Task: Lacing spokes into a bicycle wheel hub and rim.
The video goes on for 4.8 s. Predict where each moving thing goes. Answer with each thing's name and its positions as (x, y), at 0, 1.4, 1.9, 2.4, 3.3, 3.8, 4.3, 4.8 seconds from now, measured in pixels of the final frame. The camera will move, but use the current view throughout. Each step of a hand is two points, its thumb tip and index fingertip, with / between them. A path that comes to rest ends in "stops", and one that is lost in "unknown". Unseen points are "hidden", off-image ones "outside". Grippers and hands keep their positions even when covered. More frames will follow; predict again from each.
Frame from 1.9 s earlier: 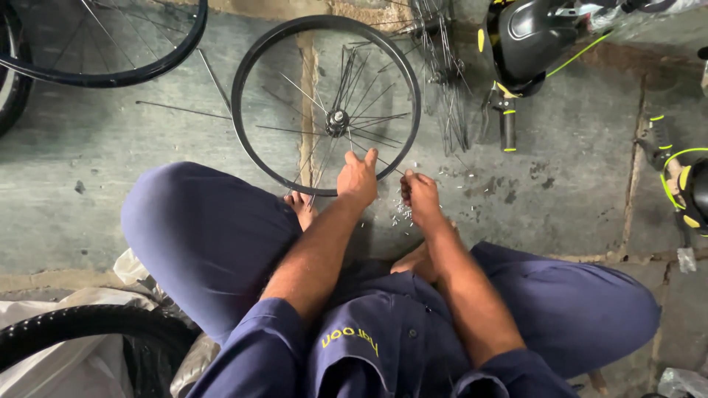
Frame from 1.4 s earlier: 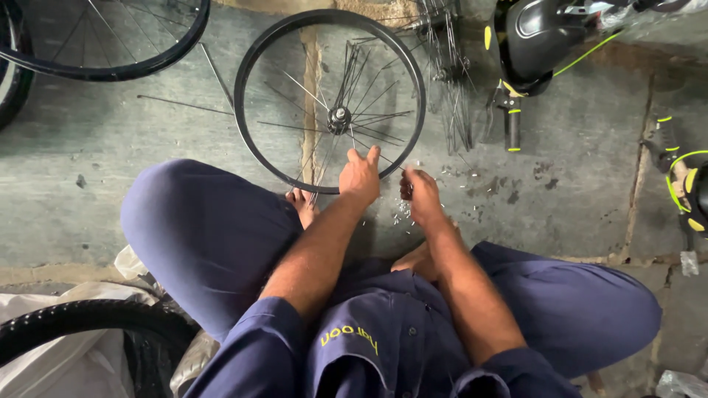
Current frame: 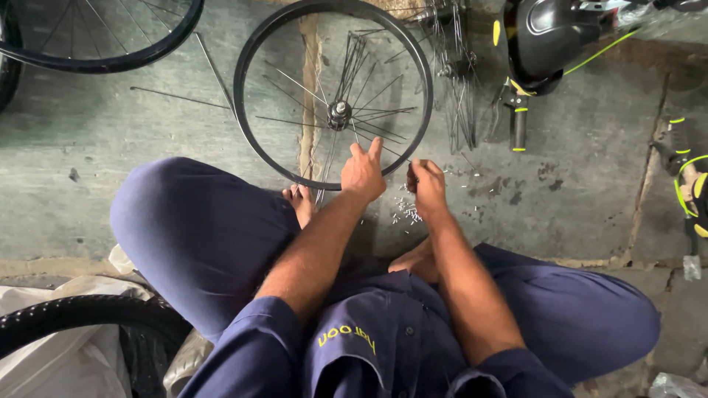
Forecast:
left hand: (376, 178)/(377, 138) (398, 177)/(392, 162) (393, 176)/(393, 163) stops
right hand: (417, 157)/(412, 168) (416, 186)/(414, 183) (408, 187)/(408, 183) (408, 186)/(409, 182) (410, 181)/(402, 188) (407, 178)/(401, 188) stops

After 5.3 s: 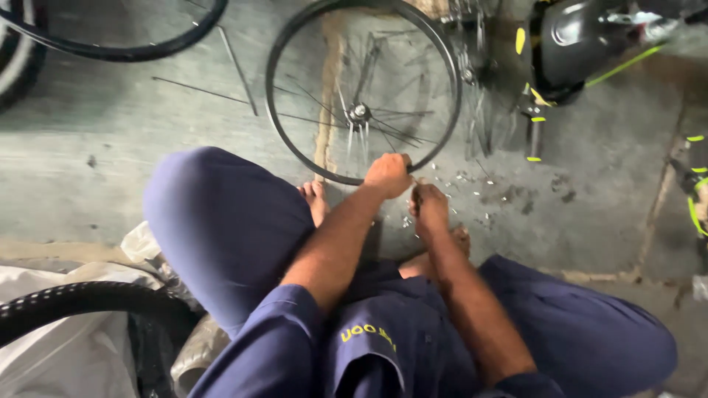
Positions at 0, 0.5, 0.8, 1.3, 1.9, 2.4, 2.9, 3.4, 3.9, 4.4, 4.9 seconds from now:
small black bicycle wheel, partly laced: (363, 92) (363, 101) (355, 121) (360, 136) (359, 147) (364, 152) (365, 151) (363, 151) (363, 152) (363, 146) (371, 136)
left hand: (409, 177)/(406, 167) (366, 142)/(358, 133) (366, 138)/(357, 137) (361, 145)/(354, 140) (361, 150)/(358, 140) (362, 132)/(357, 144) (358, 127)/(363, 126) (370, 133)/(369, 127) (331, 146)/(317, 151) (409, 197)/(413, 200) (417, 210)/(419, 209)
right hand: (423, 181)/(417, 192) (400, 172)/(401, 180) (410, 181)/(413, 187) (419, 188)/(421, 195) (421, 199)/(423, 205) (427, 204)/(429, 211) (428, 203)/(431, 211) (424, 203)/(429, 209) (424, 201)/(425, 208) (421, 199)/(421, 206) (442, 185)/(445, 189)

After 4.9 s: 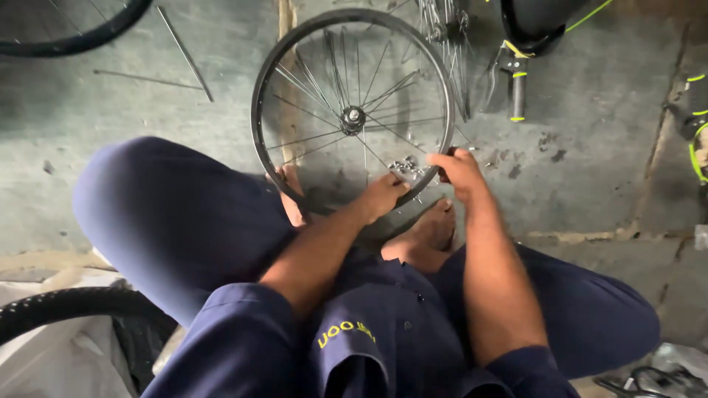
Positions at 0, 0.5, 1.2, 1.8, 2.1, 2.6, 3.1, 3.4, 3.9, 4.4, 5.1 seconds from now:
small black bicycle wheel, partly laced: (353, 113) (343, 117) (338, 116) (340, 117) (338, 116) (339, 117) (337, 121) stops
handful of silver spoke nipples: hidden (441, 196) (428, 199) (422, 200) hidden hidden hidden (425, 196) (427, 198) hidden hidden
left hand: (409, 186)/(410, 184) (406, 178)/(402, 180) (404, 167)/(401, 171) (404, 167)/(399, 168) (403, 167)/(397, 168) (402, 168)/(398, 169) (405, 173)/(399, 174) (403, 172)/(397, 172) (403, 173)/(398, 173) (396, 176)/(392, 175) (388, 169)/(379, 163)
right hand: (431, 157)/(435, 160) (444, 183)/(446, 180) (435, 182)/(432, 183) (424, 190)/(423, 184) (417, 189)/(415, 181) (413, 193)/(413, 187) (414, 192)/(416, 190) (411, 191)/(414, 187) (412, 193)/(414, 187) (411, 192)/(413, 188) (394, 183)/(392, 180)

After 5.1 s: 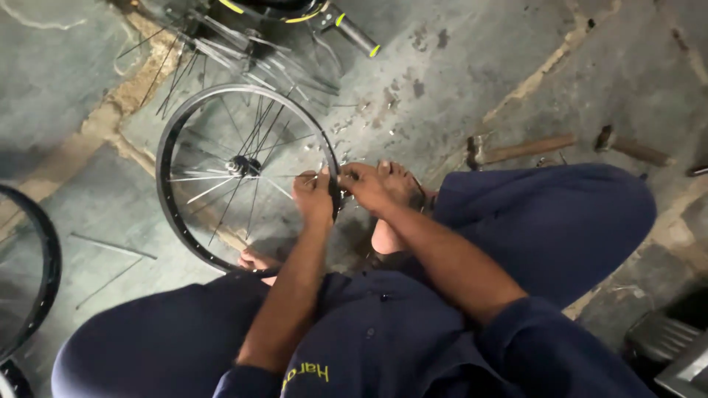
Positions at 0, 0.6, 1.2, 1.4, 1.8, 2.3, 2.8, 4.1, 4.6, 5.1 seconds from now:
small black bicycle wheel, partly laced: (249, 179) (253, 175) (250, 174) (252, 174) (250, 174) (245, 176) (245, 175) (249, 158) (248, 163) (244, 163)
left hand: (325, 171)/(316, 173) (329, 166)/(317, 167) (327, 165)/(313, 167) (328, 167)/(315, 164) (330, 175)/(329, 168) (322, 168)/(320, 171) (304, 170)/(292, 171) (325, 162)/(320, 160) stops
right hand: (338, 178)/(337, 176) (352, 172)/(342, 167) (346, 168)/(339, 168) (348, 167)/(341, 167) (346, 168)/(340, 168) (340, 169)/(334, 169) (342, 167)/(339, 169) (347, 164)/(342, 159) (338, 169)/(331, 166) (335, 172)/(331, 171)

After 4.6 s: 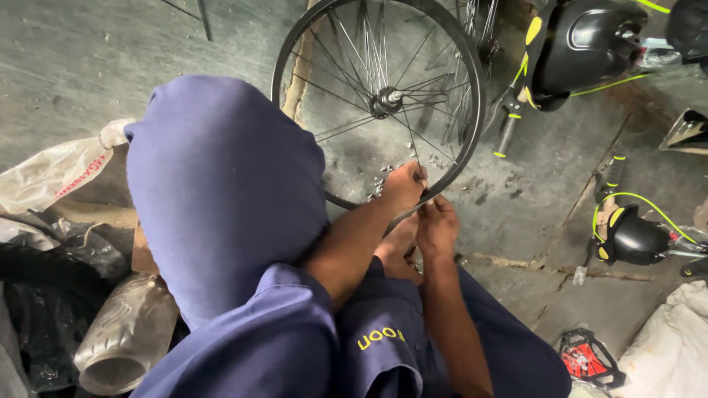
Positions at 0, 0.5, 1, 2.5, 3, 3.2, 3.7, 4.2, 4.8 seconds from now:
small black bicycle wheel, partly laced: (377, 102) (379, 100) (378, 99) (381, 107) (389, 107) stops
right hand: (429, 197)/(427, 190) (428, 198)/(425, 193) (427, 197)/(424, 198) (419, 198)/(419, 195) (423, 200)/(423, 195) (426, 200)/(426, 193) (427, 200)/(426, 194) (426, 202)/(424, 195) (444, 197)/(435, 194)

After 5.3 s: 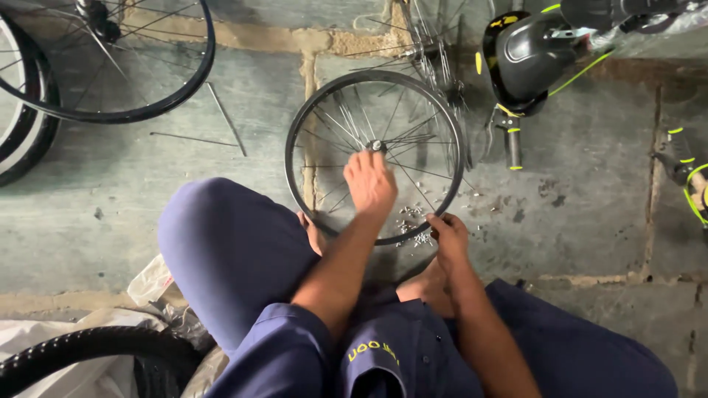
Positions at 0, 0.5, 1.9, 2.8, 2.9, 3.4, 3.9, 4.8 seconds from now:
small black bicycle wheel, partly laced: (375, 157) (376, 159) (365, 156) (366, 158) (366, 156) (372, 156) (368, 153) (348, 152)
left hand: (395, 171)/(385, 162) (370, 162)/(371, 166) (372, 178)/(368, 155) (377, 196)/(379, 193) (381, 204)/(378, 204) (387, 210)/(382, 193) (385, 210)/(373, 197) (404, 207)/(400, 210)
right hand: (431, 215)/(433, 217) (433, 216)/(435, 217) (451, 202)/(427, 219) (457, 201)/(426, 216) (454, 200)/(427, 216) (456, 197)/(430, 212) (452, 197)/(431, 213) (437, 221)/(438, 215)

